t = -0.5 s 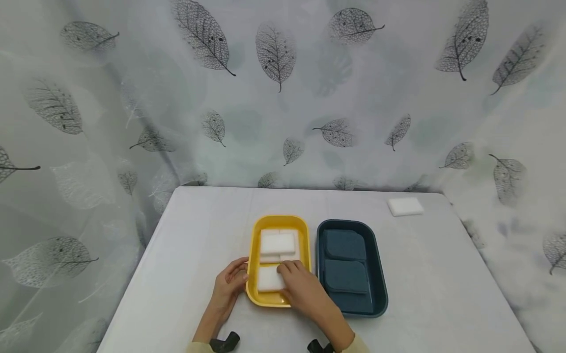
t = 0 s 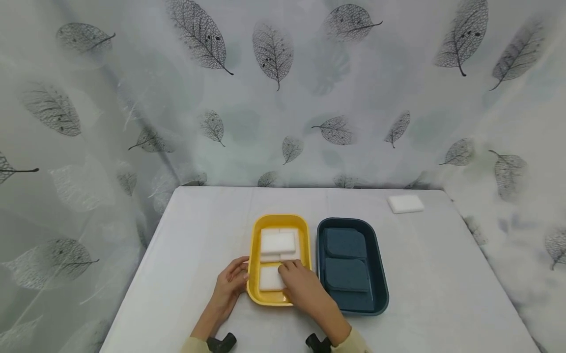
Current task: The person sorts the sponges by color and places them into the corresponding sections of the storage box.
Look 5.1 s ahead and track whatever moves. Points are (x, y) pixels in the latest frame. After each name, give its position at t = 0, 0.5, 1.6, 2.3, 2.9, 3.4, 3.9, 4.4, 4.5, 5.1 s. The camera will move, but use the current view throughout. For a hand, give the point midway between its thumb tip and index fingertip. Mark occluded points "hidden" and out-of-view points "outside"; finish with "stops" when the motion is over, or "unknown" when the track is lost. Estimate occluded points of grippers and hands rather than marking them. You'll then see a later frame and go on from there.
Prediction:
white sponge: (406, 203) (406, 203) (406, 203) (405, 204) (404, 203) (404, 204) (404, 204) (404, 204) (402, 205) (388, 202)
right hand: (284, 282) (284, 277) (377, 215) (399, 207) (406, 210) (408, 211) (411, 209) (411, 210) (410, 210) (394, 208)

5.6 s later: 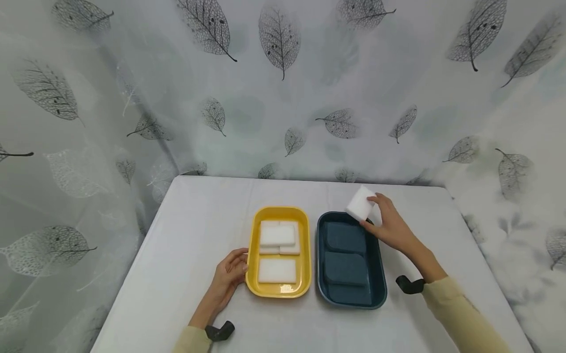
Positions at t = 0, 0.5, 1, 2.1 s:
white sponge: (362, 203) (334, 220) (304, 248) (283, 264)
right hand: (368, 212) (341, 229) (310, 257) (289, 272)

